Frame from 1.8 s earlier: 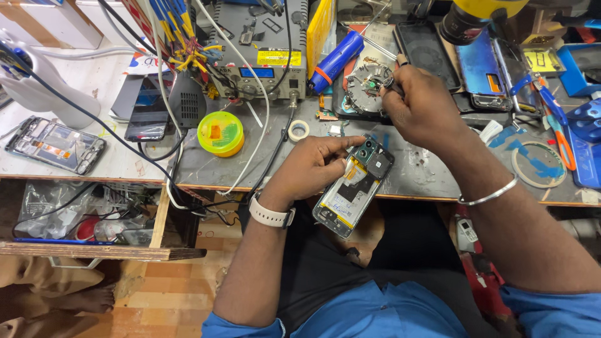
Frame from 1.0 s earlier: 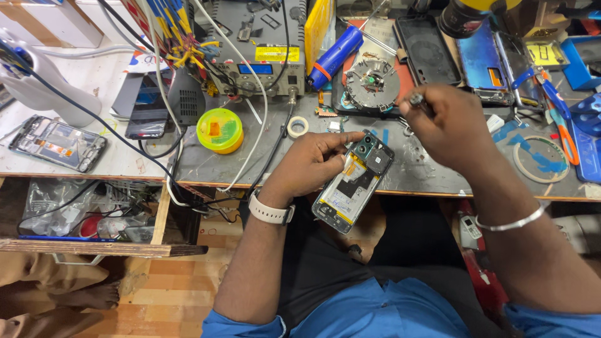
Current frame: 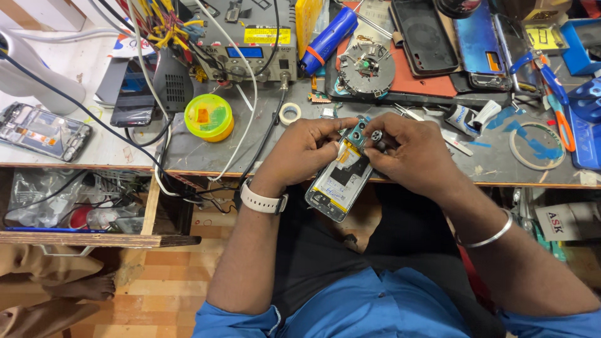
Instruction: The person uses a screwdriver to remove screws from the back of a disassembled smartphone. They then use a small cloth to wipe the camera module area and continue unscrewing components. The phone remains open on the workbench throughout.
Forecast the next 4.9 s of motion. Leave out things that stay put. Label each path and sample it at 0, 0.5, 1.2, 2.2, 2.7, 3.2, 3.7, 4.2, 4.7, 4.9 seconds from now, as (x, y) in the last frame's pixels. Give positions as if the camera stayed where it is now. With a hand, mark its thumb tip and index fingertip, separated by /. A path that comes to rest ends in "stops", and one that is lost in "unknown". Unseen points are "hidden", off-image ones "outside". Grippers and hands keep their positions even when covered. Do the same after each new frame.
silver precision screwdriver: (377, 137) (368, 139) (371, 116) (360, 114) (357, 114) (427, 129) (403, 138) (401, 139) (393, 129) (387, 130)
right hand: (369, 151)/(368, 135) (373, 149)/(366, 124) (375, 153)/(373, 112) (371, 154)/(364, 106) (369, 154)/(363, 107) (423, 125)/(435, 117) (395, 142)/(411, 127) (395, 141)/(411, 128) (374, 140)/(388, 118) (370, 137)/(386, 115)

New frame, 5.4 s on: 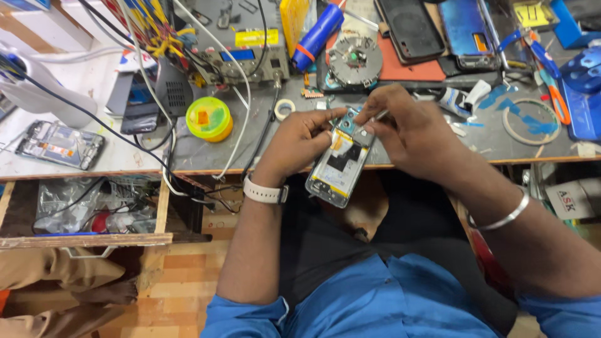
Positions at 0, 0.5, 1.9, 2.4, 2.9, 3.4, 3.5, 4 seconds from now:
opened smartphone with exposed battery and camera: (342, 158) (340, 151) (340, 151) (339, 152) (334, 127) (317, 90) (336, 67) (345, 87)
silver precision screwdriver: (377, 117) (371, 114) (388, 110) (402, 102) (401, 110) (406, 135) (396, 131) (382, 125)
left hand: (330, 137)/(347, 114) (329, 132)/(347, 110) (328, 131)/(346, 108) (328, 130)/(345, 106) (313, 115)/(317, 83) (301, 94)/(305, 50) (323, 102)/(342, 59) (339, 120)/(360, 79)
right hand: (366, 123)/(377, 104) (362, 125)/(374, 103) (374, 123)/(387, 89) (391, 120)/(422, 53) (378, 111)/(381, 116) (402, 97)/(372, 100) (397, 86)/(361, 93) (385, 84)/(358, 91)

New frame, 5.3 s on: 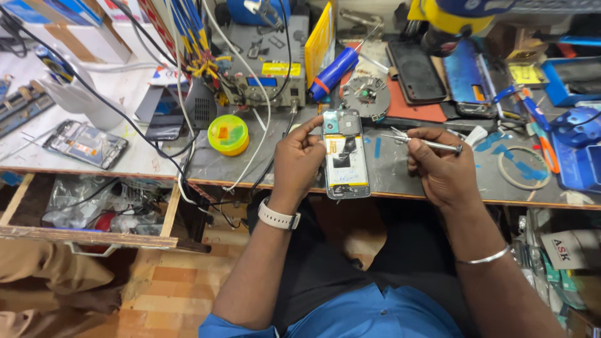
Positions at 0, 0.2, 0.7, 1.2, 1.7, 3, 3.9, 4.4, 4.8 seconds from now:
opened smartphone with exposed battery and camera: (345, 154) (348, 159) (349, 160) (345, 152) (349, 158) (349, 175) (343, 162) (349, 168) (354, 174)
silver precision screwdriver: (427, 144) (401, 152) (380, 160) (356, 169) (407, 111) (435, 143) (413, 111) (353, 94) (359, 87)
left hand: (322, 145)/(324, 119) (324, 150)/(325, 123) (327, 150)/(328, 123) (326, 148)/(325, 121) (328, 150)/(328, 122) (333, 157)/(341, 132) (328, 144)/(333, 122) (334, 151)/(340, 127) (339, 155)/(347, 128)
right hand: (415, 141)/(411, 135) (387, 154)/(387, 144) (368, 161)/(370, 149) (352, 173)/(346, 156) (386, 125)/(383, 130) (457, 120)/(432, 137) (409, 113)/(420, 84) (345, 102)/(356, 97) (355, 109)/(358, 100)

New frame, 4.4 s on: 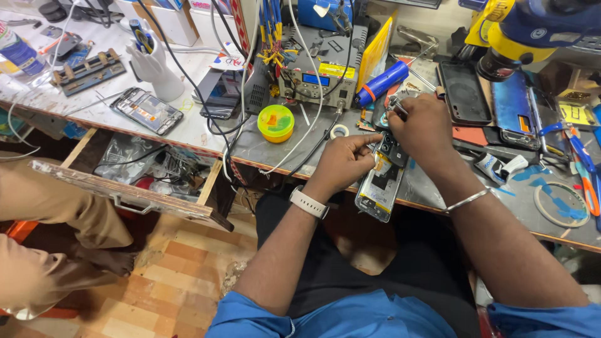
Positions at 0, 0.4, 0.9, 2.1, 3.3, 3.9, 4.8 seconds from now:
opened smartphone with exposed battery and camera: (382, 178) (387, 185) (389, 183) (382, 187) (387, 190) (392, 188) (389, 186)
silver precision screwdriver: (398, 109) (405, 103) (413, 96) (444, 113) (437, 117) (409, 119) (408, 123)
left hand: (371, 160)/(380, 138) (376, 164)/(387, 140) (377, 165)/(387, 141) (369, 168)/(381, 146) (374, 174)/(381, 144) (379, 172)/(386, 141) (377, 169)/(384, 139)
right hand: (390, 115)/(400, 112) (397, 123)/(402, 116) (408, 103)/(418, 103) (420, 128)/(428, 108) (432, 121)/(437, 107) (406, 131)/(411, 112) (404, 132)/(415, 129)

